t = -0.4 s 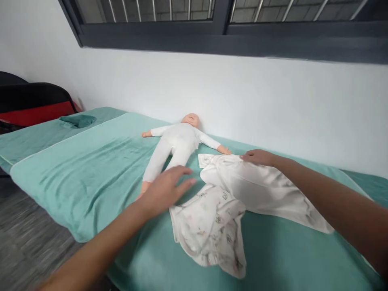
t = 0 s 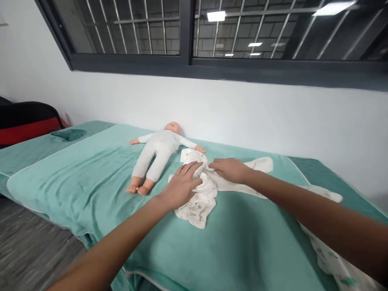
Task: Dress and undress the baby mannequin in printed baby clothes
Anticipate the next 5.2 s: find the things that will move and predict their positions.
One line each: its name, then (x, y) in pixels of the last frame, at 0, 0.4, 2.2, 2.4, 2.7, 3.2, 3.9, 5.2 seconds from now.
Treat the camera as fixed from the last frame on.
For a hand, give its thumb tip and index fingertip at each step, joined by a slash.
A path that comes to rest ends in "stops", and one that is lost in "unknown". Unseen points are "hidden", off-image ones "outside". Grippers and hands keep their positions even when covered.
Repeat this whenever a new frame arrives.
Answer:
bundle of cream baby clothes with brown print: (206, 184) (252, 183) hidden hidden hidden hidden hidden hidden
left hand: (194, 188)/(198, 185) (210, 162)/(214, 157) unknown
right hand: (216, 170)/(212, 171) (252, 184)/(244, 179) (213, 222)/(206, 220) (214, 223)/(206, 221) (214, 222)/(206, 221) (225, 233)/(220, 235) (244, 209)/(238, 210) (246, 206)/(239, 207)

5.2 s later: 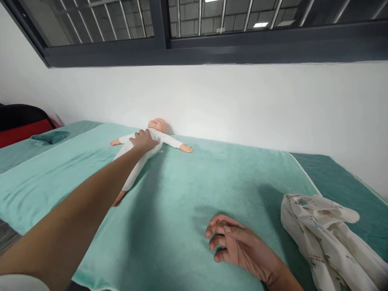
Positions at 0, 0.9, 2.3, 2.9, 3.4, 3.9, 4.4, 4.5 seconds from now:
white baby shirt with teal print: (321, 230) (321, 230) (303, 224) (271, 223) (280, 241) (231, 204) (221, 207) (219, 206)
white baby pants with teal print: (346, 265) (346, 265) (325, 284) outside outside outside (341, 289) (362, 287)
left hand: (159, 139)/(148, 131) (160, 139)/(148, 131) (199, 192)/(205, 183) (276, 233)/(267, 212) (252, 213)/(249, 200) (210, 182)/(206, 177) (221, 190)/(199, 183) (220, 189)/(197, 182)
right hand: (222, 225)/(215, 226) (223, 223)/(214, 223) (328, 248)/(330, 230) (346, 274)/(327, 263) outside outside outside/(361, 276) outside/(375, 275)

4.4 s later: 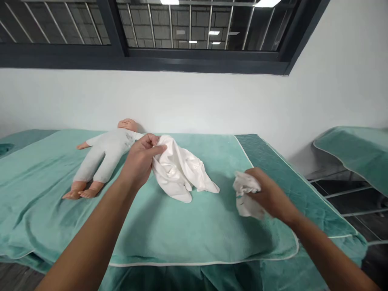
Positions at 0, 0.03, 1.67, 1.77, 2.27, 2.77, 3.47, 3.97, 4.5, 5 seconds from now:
white baby shirt with teal print: (181, 168) (178, 167) (173, 163) (177, 169) (182, 184) (186, 179) (185, 176) (182, 176) (178, 175) (186, 171)
white baby pants with teal print: (247, 196) (254, 191) (255, 203) stops
left hand: (168, 146)/(156, 145) (167, 144)/(154, 143) (143, 141)/(143, 143) (145, 142)/(144, 144) (167, 167)/(170, 163) (174, 156)/(170, 148) (179, 158)/(173, 152) (169, 171)/(173, 165) (143, 173)/(140, 168) (141, 170)/(141, 164)
right hand: (247, 187)/(243, 179) (250, 185)/(247, 176) (225, 144)/(217, 143) (225, 142)/(218, 141) (191, 166)/(188, 162) (191, 158)/(197, 150) (187, 159)/(188, 153) (184, 162)/(191, 155) (174, 166)/(178, 158) (166, 159)/(168, 152)

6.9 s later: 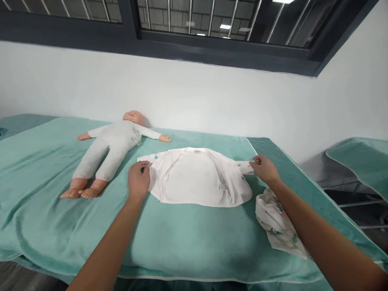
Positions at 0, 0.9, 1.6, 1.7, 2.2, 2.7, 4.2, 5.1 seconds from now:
left hand: (147, 166)/(149, 163) (159, 167)/(160, 161) (173, 178)/(175, 167) (175, 180)/(176, 167) (172, 192)/(174, 178) (171, 197)/(174, 181) (168, 201)/(172, 186) (103, 132)/(115, 139)
right hand: (251, 162)/(252, 160) (218, 160)/(223, 150) (177, 158)/(180, 149) (177, 158)/(180, 150) (201, 162)/(208, 155) (212, 160)/(215, 150) (214, 196)/(221, 181) (126, 114)/(133, 121)

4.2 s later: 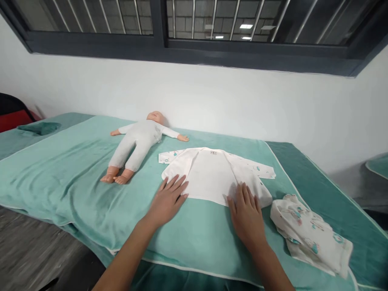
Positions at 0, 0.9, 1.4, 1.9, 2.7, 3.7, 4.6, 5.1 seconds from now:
baby mannequin: (144, 134) (142, 131) (188, 142) (214, 159) (220, 169) (223, 172) (221, 164) (214, 166)
white baby shirt with teal print: (211, 176) (211, 176) (211, 176) (211, 176) (194, 181) (194, 181) (193, 181) (194, 169)
left hand: (186, 195)/(189, 182) (132, 130)/(140, 136) (177, 143)/(182, 146) (201, 164)/(202, 161) (190, 158)/(189, 157) (187, 152)/(188, 155) (198, 145)/(198, 146) (214, 144)/(215, 145)
right hand: (230, 196)/(237, 183) (150, 115)/(155, 120) (193, 121)/(198, 126) (217, 136)/(224, 132) (189, 147)/(191, 144) (193, 151)/(194, 150) (236, 151)/(241, 148) (226, 153)/(229, 148)

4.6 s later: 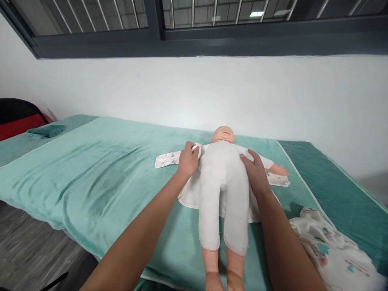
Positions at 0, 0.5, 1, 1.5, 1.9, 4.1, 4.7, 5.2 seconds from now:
baby mannequin: (224, 167) (216, 170) (214, 171) (211, 168) (211, 168) (204, 167) (208, 173) (208, 173)
white baby shirt with teal print: (193, 186) (194, 172) (203, 170) (200, 169) (199, 168) (239, 184) (212, 174) (215, 168)
left hand: (197, 147)/(197, 148) (214, 147)/(215, 148) (172, 163)/(177, 151) (160, 161)/(162, 150) (181, 155)/(185, 150) (238, 160)/(240, 152) (212, 145)/(214, 145) (211, 172)/(206, 184)
right hand: (241, 154)/(247, 150) (228, 157)/(232, 150) (230, 156)/(233, 150) (228, 156)/(234, 149) (228, 157)/(232, 150) (265, 153)/(252, 151) (236, 175)/(225, 167) (223, 198)/(227, 187)

